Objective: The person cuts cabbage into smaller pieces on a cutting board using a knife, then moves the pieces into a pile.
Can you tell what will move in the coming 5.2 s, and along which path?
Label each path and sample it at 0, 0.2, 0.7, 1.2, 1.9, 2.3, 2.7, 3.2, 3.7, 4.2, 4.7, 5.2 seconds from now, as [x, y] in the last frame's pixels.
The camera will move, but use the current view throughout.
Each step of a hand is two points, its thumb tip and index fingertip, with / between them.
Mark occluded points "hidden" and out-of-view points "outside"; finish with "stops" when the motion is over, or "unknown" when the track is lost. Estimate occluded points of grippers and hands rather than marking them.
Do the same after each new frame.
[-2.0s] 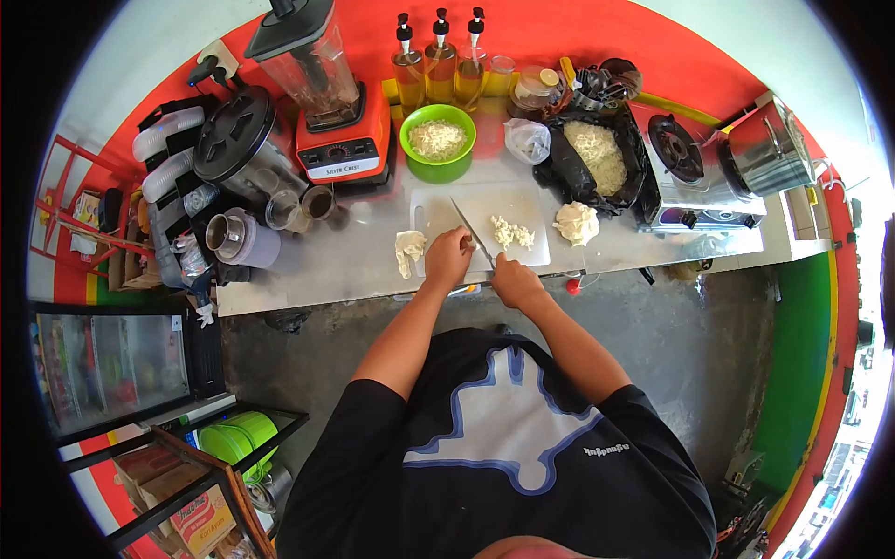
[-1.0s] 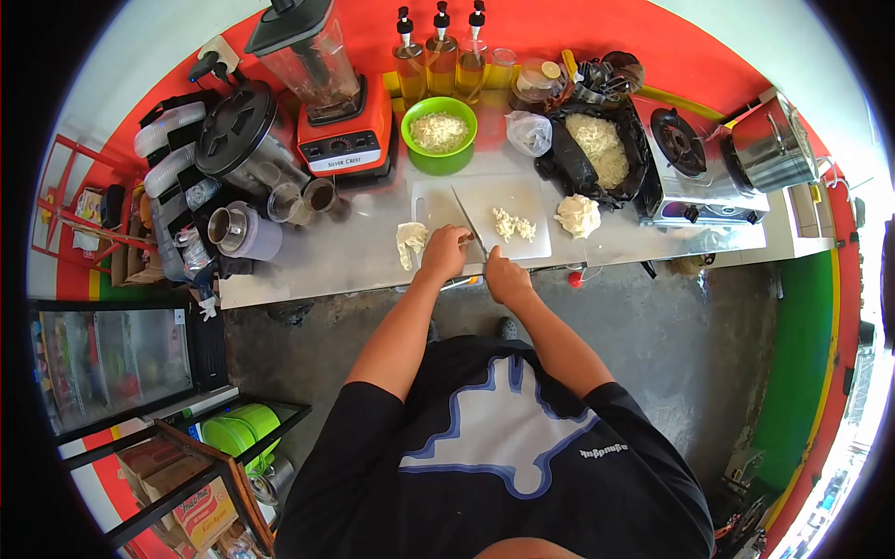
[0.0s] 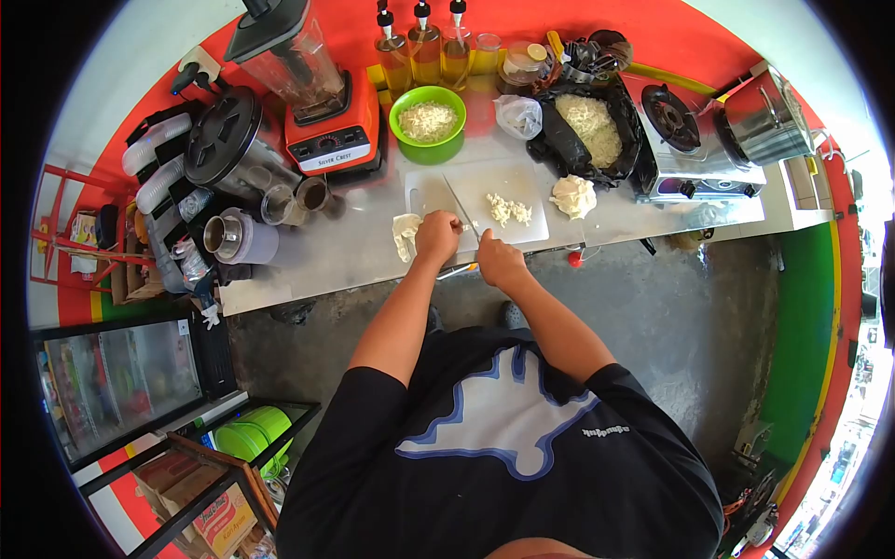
kitchen knife: [464, 212] [463, 213] [460, 210] [460, 210] [457, 209] [456, 210] [455, 210] [451, 204] [452, 209] [458, 217] [505, 206] [459, 218]
right hand: [487, 249]/[492, 241] [486, 258]/[490, 249] [483, 252]/[486, 241] [482, 256]/[485, 244] [477, 253]/[483, 239] [479, 254]/[483, 242] [479, 256]/[482, 244] [473, 247]/[477, 235] [474, 253]/[478, 240] [485, 258]/[490, 245] [514, 243]/[523, 235] [480, 254]/[488, 247]

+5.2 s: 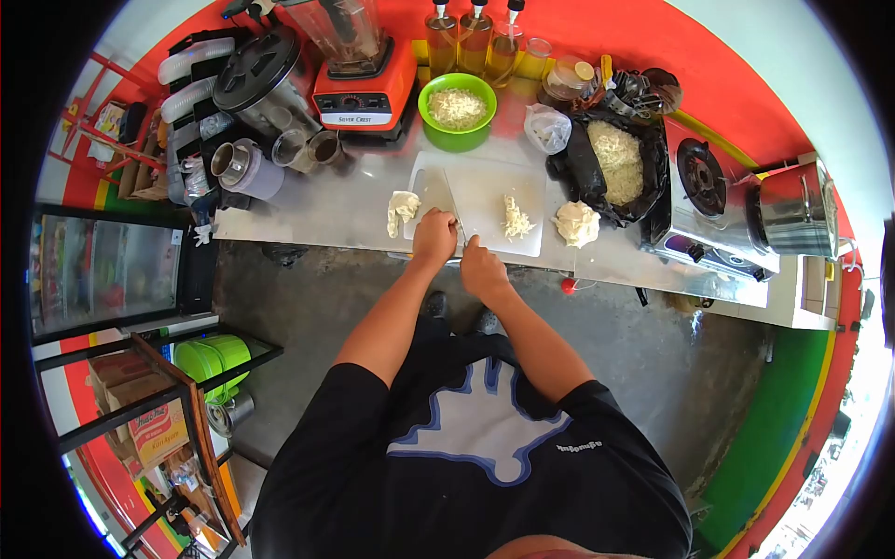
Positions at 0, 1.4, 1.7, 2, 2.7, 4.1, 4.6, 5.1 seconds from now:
kitchen knife: [456, 211] [452, 212] [452, 208] [452, 206] [449, 209] [445, 201] [461, 213] [494, 219]
left hand: [450, 220]/[452, 220] [446, 227]/[446, 221] [446, 224]/[447, 220] [445, 224]/[446, 219] [444, 223]/[445, 219] [445, 226]/[444, 222] [401, 200]/[407, 179] [407, 200]/[415, 187]
right hand: [465, 252]/[475, 247] [463, 255]/[470, 251] [463, 255]/[472, 244] [460, 255]/[469, 247] [459, 258]/[467, 251] [458, 250]/[466, 240] [466, 258]/[478, 246] [495, 261]/[507, 254]

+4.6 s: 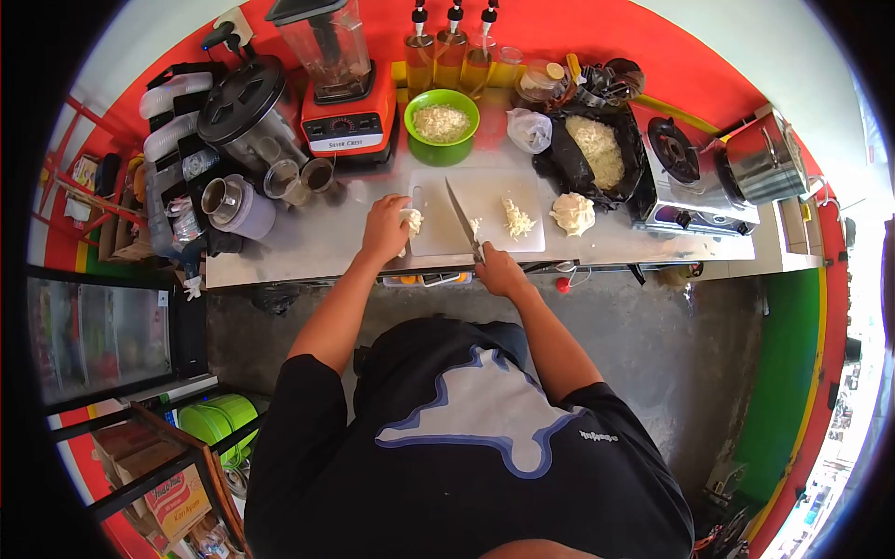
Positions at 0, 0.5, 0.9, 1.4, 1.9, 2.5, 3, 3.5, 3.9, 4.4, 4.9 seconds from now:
kitchen knife: [464, 221] [497, 221] [518, 221] [482, 219] [478, 220] [472, 225] [465, 212] [499, 215] [521, 222] [519, 231] [486, 233]
cabbage wedge: [410, 222] [411, 228] [454, 207] [460, 224] [460, 228] [463, 228] [451, 230] [422, 225] [398, 221] stops
long cabbage strip: hidden hidden hidden hidden hidden [470, 211] [470, 211] [470, 211] [477, 220] [458, 242] [461, 231]
left hand: [405, 216]/[408, 194] [409, 217]/[415, 203] [448, 205]/[449, 191] [453, 222]/[451, 209] [455, 240]/[453, 221] [466, 239]/[462, 223] [454, 241]/[451, 223] [417, 225]/[414, 199] [471, 217]/[486, 202] [456, 236]/[470, 229] [460, 235]/[457, 220]
right hand: [478, 264]/[486, 251] [505, 261]/[515, 253] [516, 258]/[526, 259] [492, 258]/[503, 256] [485, 255]/[497, 254] [490, 268]/[495, 258] [480, 253]/[488, 245] [506, 256]/[516, 253] [528, 261]/[538, 262] [530, 269]/[541, 270] [508, 272]/[519, 264]

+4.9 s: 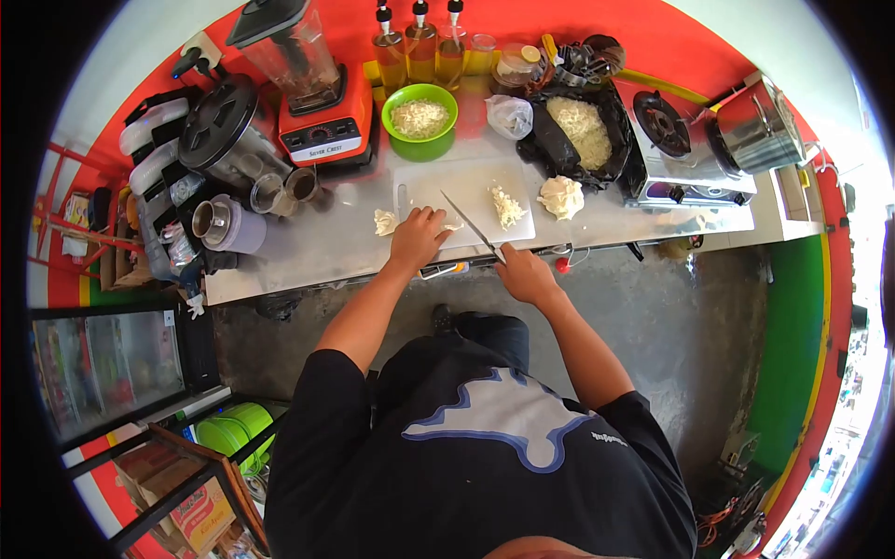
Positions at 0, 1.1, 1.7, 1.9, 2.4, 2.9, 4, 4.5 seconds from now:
kitchen knife: [473, 226] [457, 217] [456, 214] [453, 212] stops
right hand: [497, 263]/[508, 254] [482, 257]/[485, 248] [479, 254]/[483, 242] [474, 255]/[479, 245] [474, 251]/[479, 240] [473, 254]/[478, 244] stops

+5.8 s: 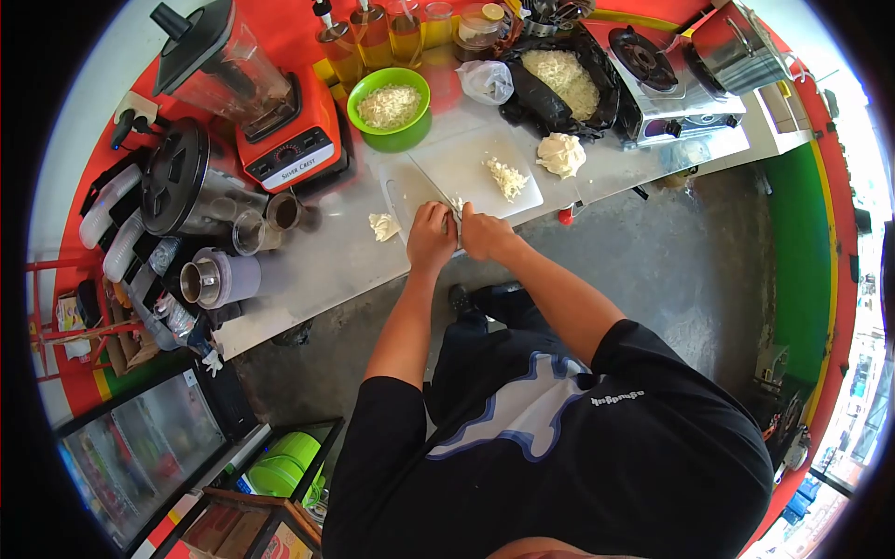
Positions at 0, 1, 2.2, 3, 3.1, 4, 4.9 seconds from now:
kitchen knife: [438, 189] [497, 184] [452, 195] [449, 196] [448, 194] stops
right hand: [472, 233]/[475, 218] [510, 222]/[520, 214] [469, 237]/[480, 233] [473, 242]/[479, 234] [471, 238]/[478, 231] [464, 235]/[476, 230] [462, 234]/[475, 229]

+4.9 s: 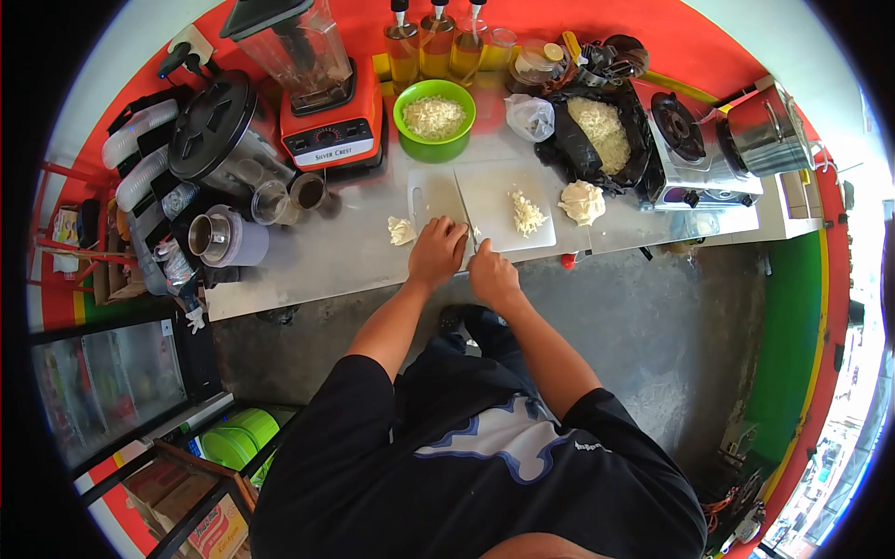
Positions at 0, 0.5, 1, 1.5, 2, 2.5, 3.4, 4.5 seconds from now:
kitchen knife: [466, 211] [466, 213] [466, 217] [463, 215] [463, 213] [513, 208] [464, 221] [461, 215]
right hand: [475, 256]/[488, 254] [478, 256]/[488, 254] [477, 264]/[486, 260] [472, 263]/[483, 261] [471, 258]/[484, 257] [512, 248]/[524, 249] [481, 270]/[487, 263] [481, 261]/[486, 254]

